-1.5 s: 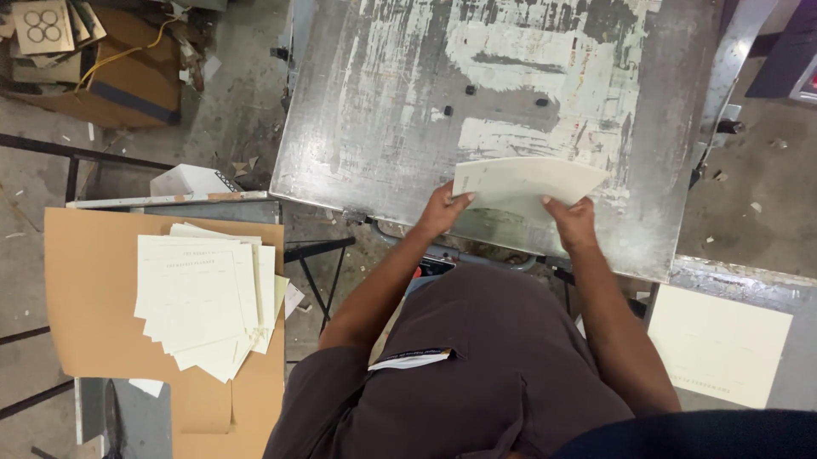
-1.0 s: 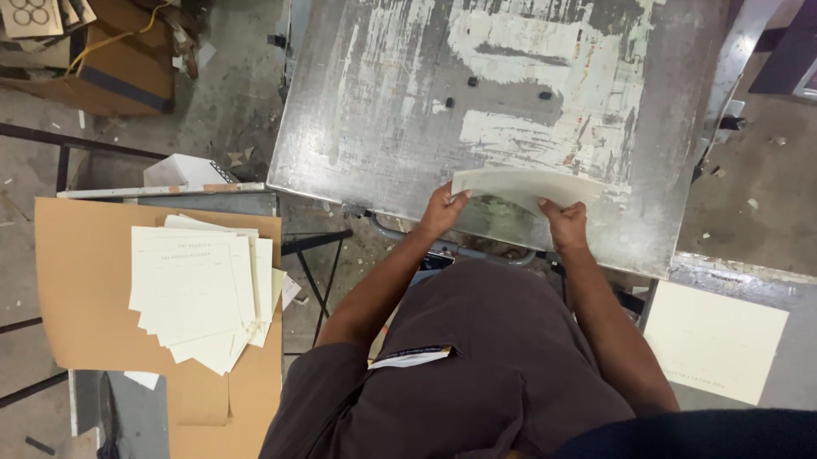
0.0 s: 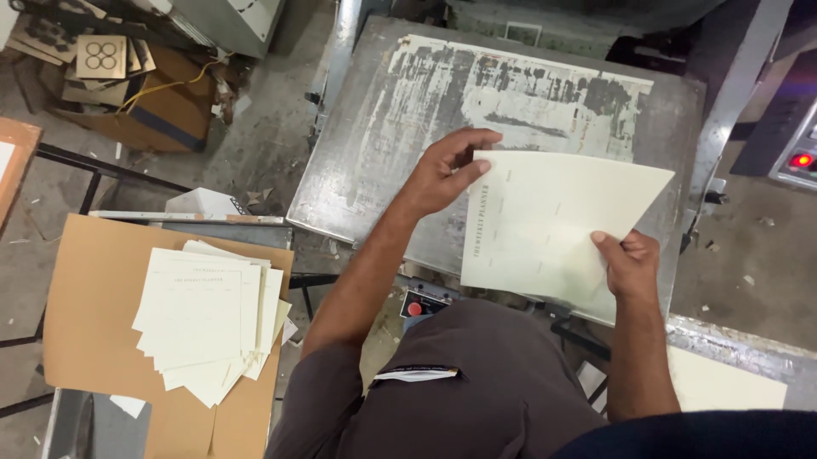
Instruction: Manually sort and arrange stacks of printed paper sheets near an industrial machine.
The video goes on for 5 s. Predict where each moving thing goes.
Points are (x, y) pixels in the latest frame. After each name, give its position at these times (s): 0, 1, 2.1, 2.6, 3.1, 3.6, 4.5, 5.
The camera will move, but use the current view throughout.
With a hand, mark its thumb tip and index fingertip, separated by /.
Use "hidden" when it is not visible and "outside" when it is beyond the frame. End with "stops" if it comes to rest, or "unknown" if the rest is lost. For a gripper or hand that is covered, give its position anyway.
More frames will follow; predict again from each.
thin stack of weekly planner sheets: (557, 227) (558, 235) (556, 241) (618, 161) (569, 153) (518, 209) (512, 231) (444, 237)
left hand: (484, 164)/(493, 135) (538, 163)/(535, 160) (551, 176)/(538, 183) (485, 207)/(493, 183) (496, 208)/(505, 201) (452, 209)/(461, 206) (437, 244)/(437, 240) (385, 259)/(387, 256)
right hand: (596, 235)/(595, 225) (596, 238)/(592, 228) (599, 243)/(596, 232) (631, 215)/(634, 198) (601, 210)/(603, 196) (593, 236)/(587, 228) (561, 260)/(560, 268) (581, 265)/(584, 266)

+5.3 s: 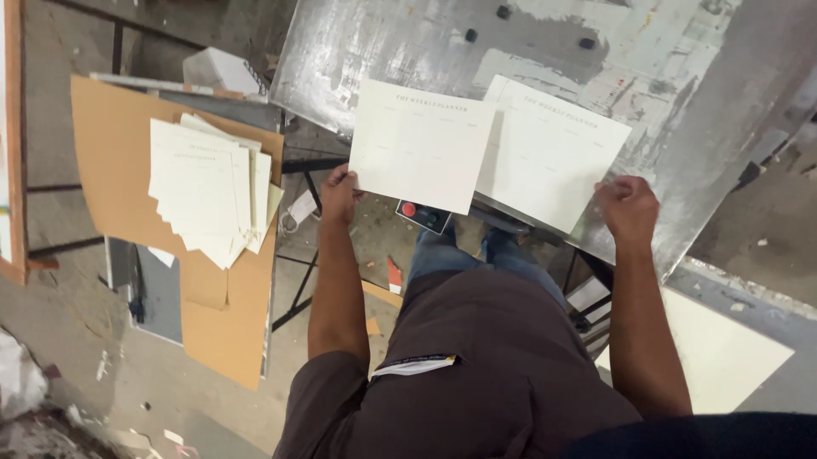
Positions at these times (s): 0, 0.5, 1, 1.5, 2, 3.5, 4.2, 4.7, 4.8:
thin stack of weekly planner sheets: (420, 145) (418, 163) (307, 141) (295, 104) (295, 127) (302, 163) stops
thin stack of weekly planner sheets: (551, 154) (557, 115) (557, 115) (557, 115) (557, 115) (557, 115) (587, 129) (548, 144) (540, 151)
fanned pile of planner sheets: (204, 187) (204, 187) (204, 187) (204, 187) (188, 180) (231, 180) stops
left hand: (353, 172)/(357, 165) (351, 186)/(355, 180) (257, 185)/(253, 177) (258, 192)/(219, 176) (224, 197)/(215, 183) (313, 194)/(305, 174) (482, 198)/(487, 198) (501, 180)/(509, 186) (492, 181)/(501, 189)
right hand: (595, 190)/(606, 188) (467, 199)/(467, 184) (349, 163)/(347, 155) (336, 135)/(337, 126) (334, 149)/(333, 138) (525, 201)/(530, 204) (560, 199)/(556, 181) (524, 217)/(532, 198) (550, 210)/(564, 199)

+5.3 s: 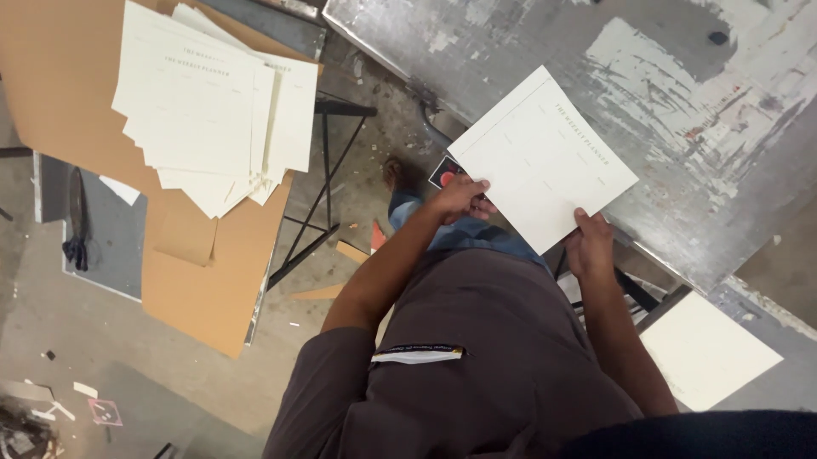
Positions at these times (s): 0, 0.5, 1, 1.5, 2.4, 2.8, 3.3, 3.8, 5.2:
thin stack of weekly planner sheets: (292, 115) (292, 115) (292, 115) (299, 108) (284, 90) (287, 87) (295, 76) (321, 70) (321, 70)
thin stack of weekly planner sheets: (543, 159) (509, 130) (475, 138) (443, 161) (397, 121) (353, 105) (342, 95) (359, 97) (380, 83)
fanned pile of planner sheets: (198, 108) (198, 108) (198, 108) (198, 108) (216, 98) (218, 91) (219, 76) (233, 49) (233, 49)
left hand: (488, 181)/(495, 188) (420, 157)/(429, 158) (318, 130)/(327, 129) (314, 132)/(321, 126) (277, 128)/(293, 117) (285, 125)/(291, 119) (297, 122)/(305, 116) (350, 148)/(358, 143) (466, 172)/(467, 161)
right hand: (579, 209)/(575, 205) (549, 176)/(556, 159) (514, 174)/(516, 162) (499, 191)/(491, 176) (436, 144)/(437, 140) (387, 126)/(384, 118) (365, 118)/(363, 112) (369, 116)/(374, 105) (656, 266)/(696, 274)

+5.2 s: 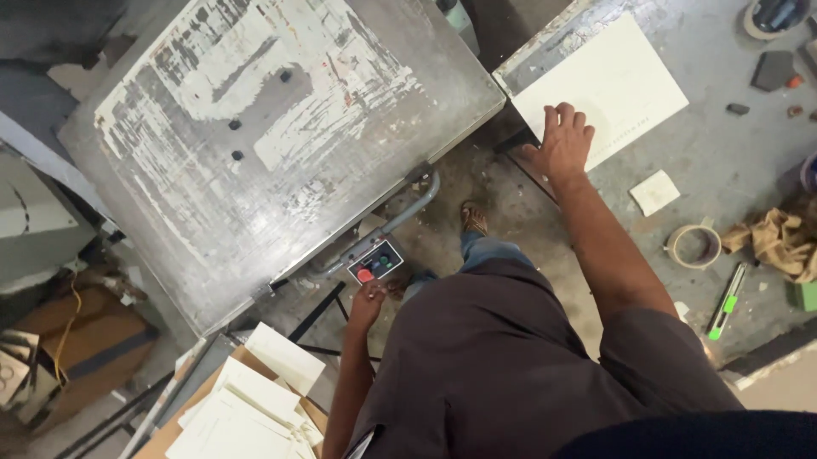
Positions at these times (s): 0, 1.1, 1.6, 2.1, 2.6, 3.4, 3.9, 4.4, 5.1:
thin stack of weekly planner sheets: (600, 94) (598, 95) (595, 94) (592, 93) (585, 94) (431, 158) (335, 198) (354, 141) (323, 119)
left hand: (384, 290)/(378, 281) (379, 297)/(373, 288) (379, 295)/(372, 288) (381, 291)/(374, 284) (383, 293)/(377, 286) (409, 229)/(414, 222) (346, 209)/(377, 197) (367, 184)/(379, 175) (283, 169)/(248, 164)
right hand: (523, 149)/(546, 109) (556, 142)/(559, 113) (555, 141)/(556, 114) (548, 144)/(554, 112) (547, 141)/(550, 120) (440, 139)/(432, 129) (385, 208)/(370, 209) (418, 139)/(428, 145) (372, 98)/(365, 91)

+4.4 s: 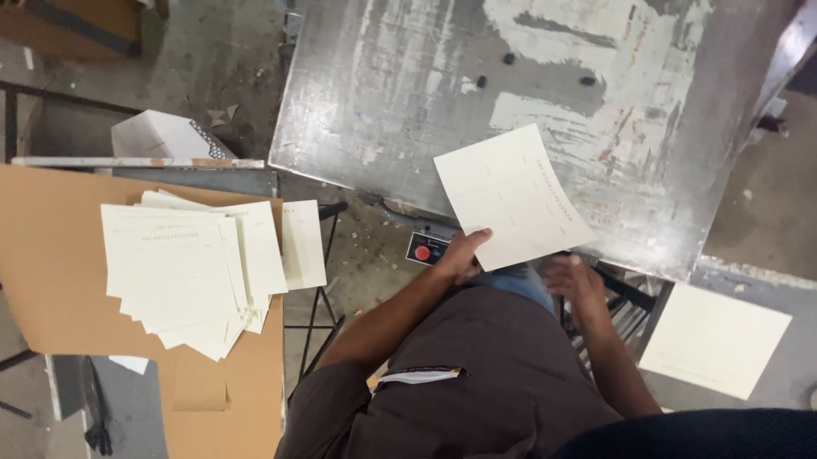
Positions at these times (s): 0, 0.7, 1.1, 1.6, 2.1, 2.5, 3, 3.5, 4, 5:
thin stack of weekly planner sheets: (513, 196) (533, 172) (534, 179) (547, 179) (549, 175) (550, 170) (556, 147) (531, 140) (521, 135) (520, 136)
left hand: (489, 231)/(496, 232) (460, 159)/(439, 122) (467, 160)/(471, 148) (471, 170)/(473, 159) (469, 170)/(471, 161) (467, 169)/(469, 162) (459, 142)/(449, 114) (464, 183)/(458, 175) (459, 179)/(457, 164) (453, 181)/(454, 167)
right hand: (571, 259)/(561, 263) (585, 209)/(582, 196) (589, 200)/(595, 186) (587, 198)/(596, 186) (587, 198)/(598, 182) (617, 186)/(626, 163) (615, 196)/(611, 190) (564, 191)/(556, 186) (553, 185)/(546, 184) (553, 169)/(565, 150)

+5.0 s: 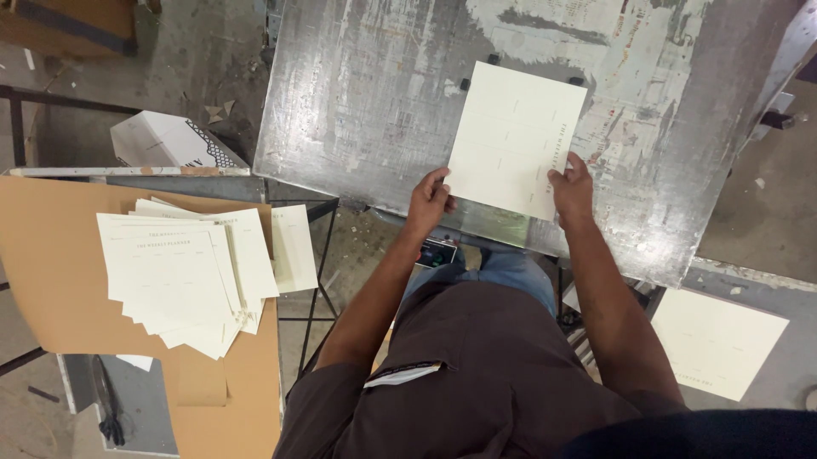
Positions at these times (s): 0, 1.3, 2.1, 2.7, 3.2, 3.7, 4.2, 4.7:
thin stack of weekly planner sheets: (517, 139) (514, 139) (511, 164) (520, 108) hidden hidden hidden (561, 58)
left hand: (447, 186)/(448, 171) (443, 198)/(432, 171) (441, 280)/(443, 264) (434, 248)/(430, 232) (399, 225)/(403, 220) (391, 228)/(394, 219) (411, 214)/(414, 208) (461, 213)/(468, 197)
right hand: (551, 173)/(565, 153) (548, 156)/(562, 147) (555, 161)/(567, 135) (543, 92)/(591, 56) (638, 88)/(659, 67) (563, 242)/(565, 243) (556, 208)/(560, 193) (575, 207)/(580, 195)

